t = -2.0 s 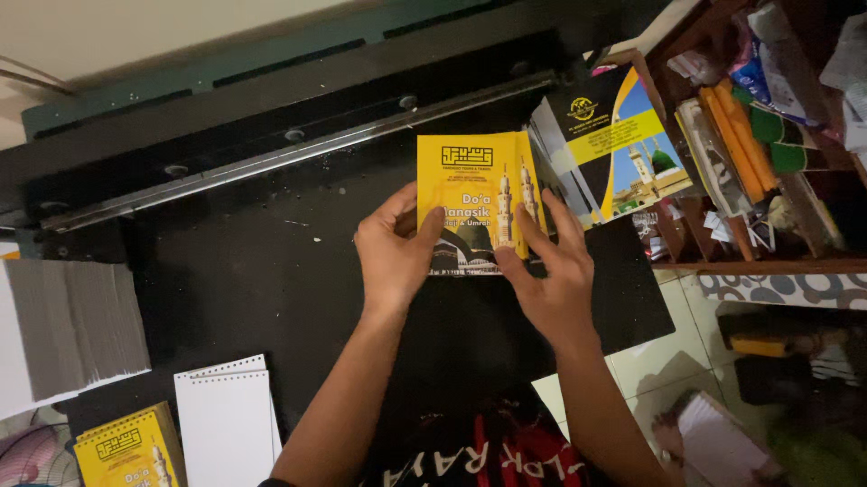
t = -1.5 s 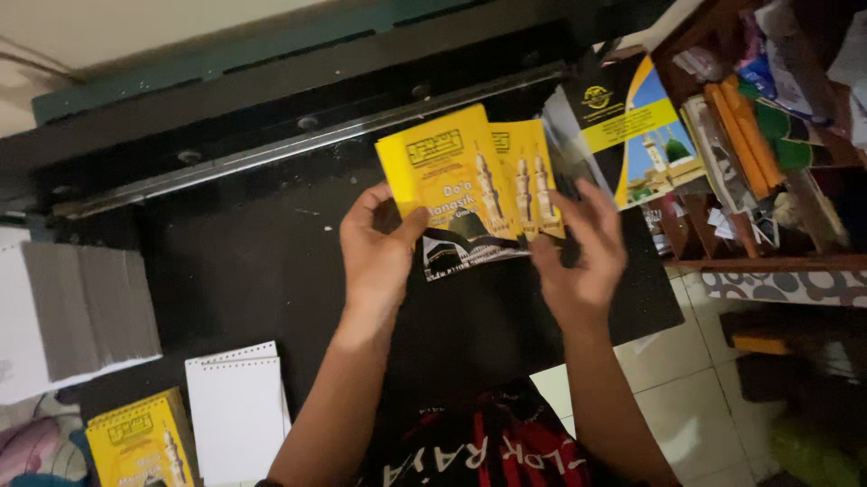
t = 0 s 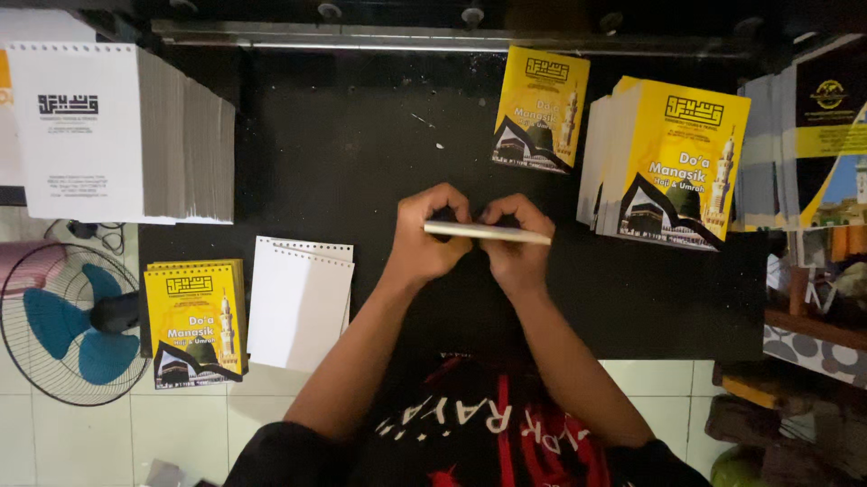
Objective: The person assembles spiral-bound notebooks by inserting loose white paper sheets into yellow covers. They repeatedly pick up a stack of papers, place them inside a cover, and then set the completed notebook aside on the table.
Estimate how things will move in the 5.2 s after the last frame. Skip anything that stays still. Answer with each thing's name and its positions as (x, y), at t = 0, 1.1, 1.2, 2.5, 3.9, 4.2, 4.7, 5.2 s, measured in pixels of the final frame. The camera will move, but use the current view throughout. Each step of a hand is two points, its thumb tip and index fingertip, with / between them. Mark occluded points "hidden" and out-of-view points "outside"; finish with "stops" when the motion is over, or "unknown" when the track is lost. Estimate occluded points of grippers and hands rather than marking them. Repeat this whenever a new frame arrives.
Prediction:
yellow booklet cover bunch: (488, 233) (392, 186) (373, 183) (307, 95) (308, 226) (218, 293) (197, 312) (197, 312)
left hand: (468, 233)/(464, 224) (405, 202)/(393, 186) (369, 192)/(353, 179) (282, 239)/(249, 198) (260, 265)/(250, 234) (193, 331)/(178, 300) (226, 334)/(192, 310) (532, 118)/(507, 111)
right hand: (486, 236)/(487, 225) (427, 240)/(453, 187) (400, 230)/(425, 176) (307, 128)/(332, 86) (331, 283)/(364, 209) (325, 316)/(329, 245) (495, 242)/(504, 211) (516, 176)/(572, 149)

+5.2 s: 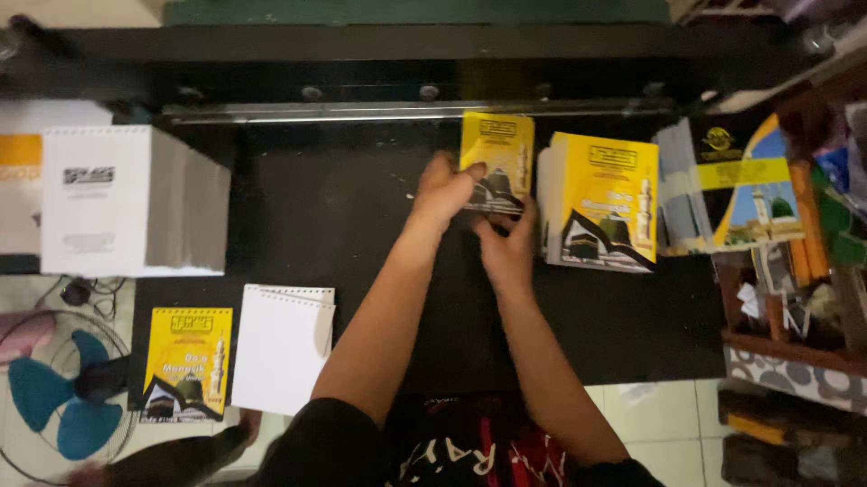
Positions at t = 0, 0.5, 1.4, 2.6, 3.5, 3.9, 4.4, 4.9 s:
yellow booklet cover bunch: (494, 162) (451, 165) (556, 199) (450, 271) (441, 265) (454, 265) (461, 269) (459, 277)
left hand: (488, 172)/(468, 167) (451, 192)/(448, 176) (554, 227)/(554, 198) (437, 280)/(436, 259) (453, 264)/(444, 263) (448, 273)/(443, 267) (452, 274)/(445, 266) (459, 276)/(447, 268)
right hand: (477, 221)/(525, 196) (477, 283)/(503, 247) (622, 263)/(664, 238) (460, 285)/(486, 231) (446, 303)/(424, 244) (460, 303)/(473, 240) (477, 281)/(483, 245) (475, 275)/(479, 253)

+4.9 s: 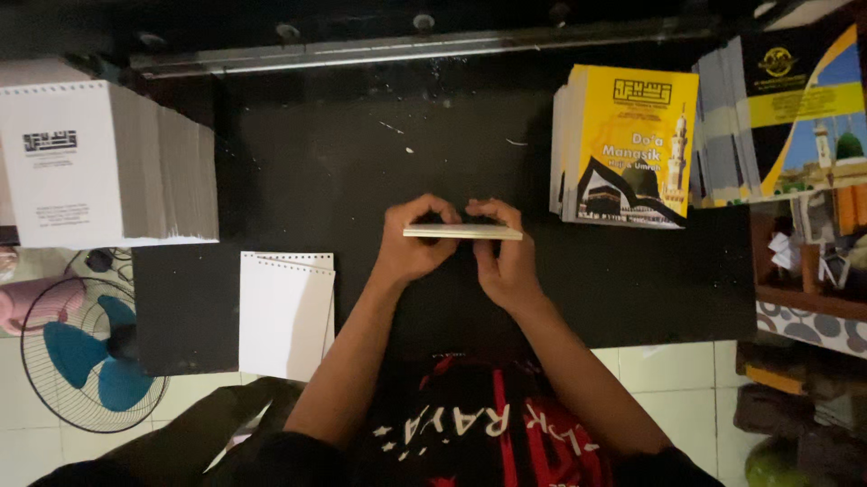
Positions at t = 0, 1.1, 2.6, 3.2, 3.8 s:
yellow booklet cover bunch: (462, 233) (269, 157) (233, 102) (242, 110) (252, 222)
left hand: (462, 232)/(448, 223) (237, 263)/(238, 260) (134, 269)/(163, 290) (135, 272)/(159, 293) (179, 318)/(168, 302)
right hand: (480, 230)/(483, 205) (324, 194)/(345, 154) (286, 144)/(310, 98) (288, 142)/(313, 98) (320, 270)/(350, 199)

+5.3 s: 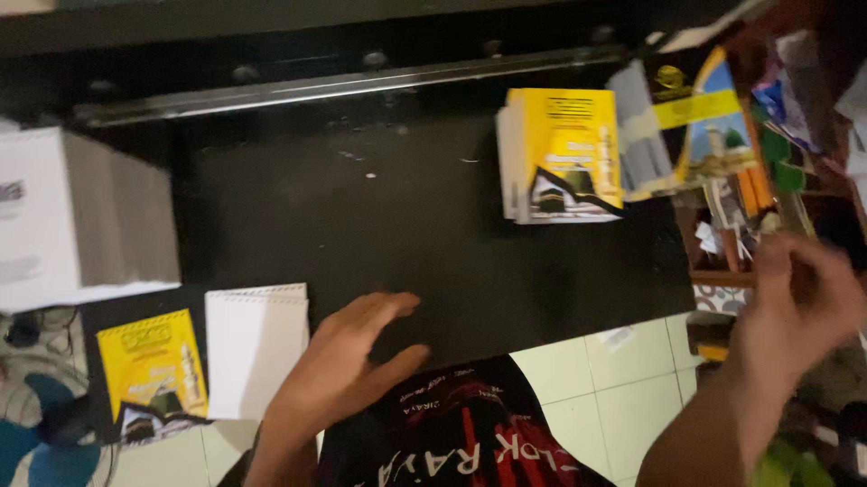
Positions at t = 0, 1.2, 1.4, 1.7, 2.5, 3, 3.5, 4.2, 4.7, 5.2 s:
black and blue cover bunch with white backs: (696, 116) (710, 103) (777, 86) (495, 211) (413, 261) (355, 252) (260, 242) (230, 147) stops
left hand: (424, 351)/(419, 308) (570, 289)/(567, 253) (558, 267)/(558, 228) (463, 237)/(458, 209) (414, 271)/(402, 260) (364, 253)/(346, 246) (238, 243)/(223, 234) (229, 304)/(195, 291) (197, 312)/(166, 302) (215, 315)/(185, 299)
right hand: (770, 235)/(771, 241) (734, 153)/(763, 135) (779, 157)/(816, 144) (551, 244)/(559, 206) (418, 267)/(421, 250) (406, 278)/(422, 224) (307, 271)/(323, 214) (258, 175)/(280, 141) (253, 172)/(279, 131) (252, 170)/(276, 130)

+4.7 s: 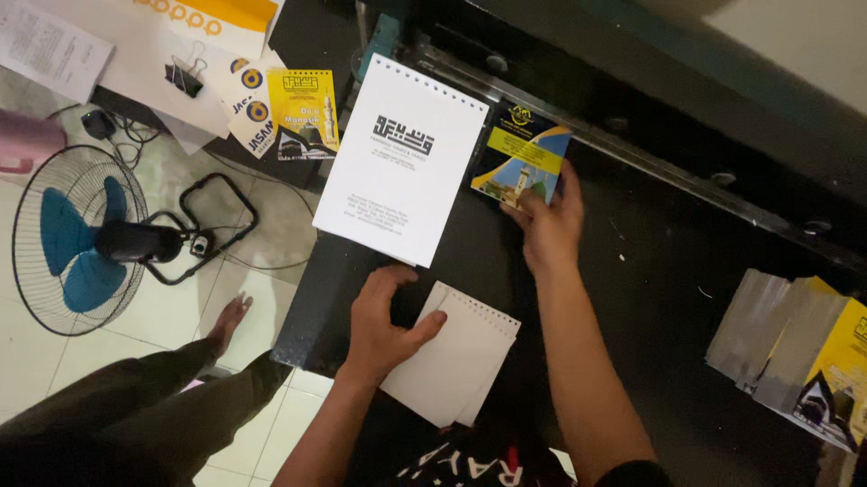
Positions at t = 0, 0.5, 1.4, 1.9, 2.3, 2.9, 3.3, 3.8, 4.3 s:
black and blue cover bunch with white backs: (522, 157) (525, 154) (575, 290) (622, 428) (609, 463) (445, 338) (442, 340) (432, 338) (455, 361)
left hand: (444, 309)/(412, 277) (452, 317)/(424, 280) (486, 347)/(478, 321) outside/(679, 413) outside/(644, 476) (496, 402)/(450, 351) (495, 395)/(439, 329) (500, 346)/(463, 289) (544, 379)/(489, 312)
right hand: (525, 190)/(564, 163) (527, 188)/(563, 161) (591, 353)/(631, 297) (645, 474)/(676, 394) (625, 451)/(615, 383) (605, 381)/(598, 364) (607, 386)/(598, 367) (611, 386)/(599, 367) outside

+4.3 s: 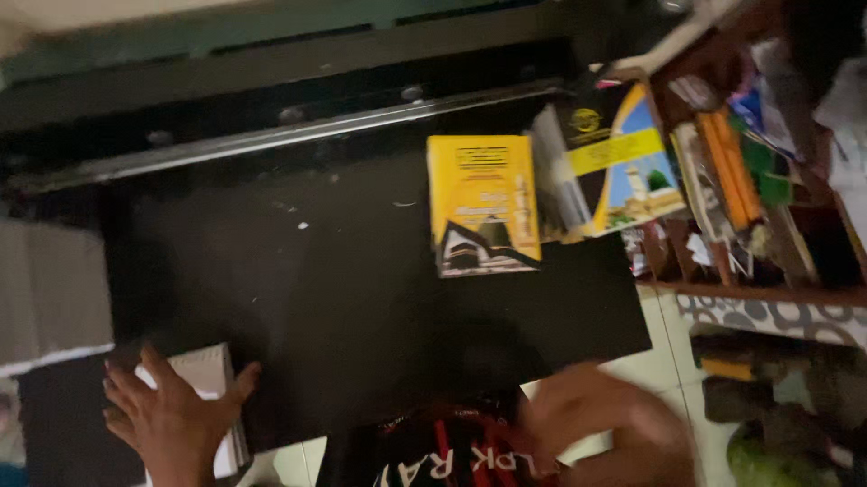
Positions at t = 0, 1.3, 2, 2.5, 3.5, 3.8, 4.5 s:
black and blue cover bunch with white backs: (614, 156) (624, 148) (362, 272) (244, 328) (303, 272) (225, 273) (171, 202)
left hand: (257, 371)/(149, 349) (381, 363)/(353, 298) (280, 356)/(287, 161) (216, 381)/(226, 230) (279, 303)/(268, 290) (198, 302)/(192, 281) (30, 449)/outside
right hand: (564, 463)/(544, 451) (658, 194)/(688, 176) (468, 355)/(471, 339) (344, 315)/(339, 255) (334, 303)/(355, 262) (264, 302)/(280, 246) (182, 229)/(205, 188)

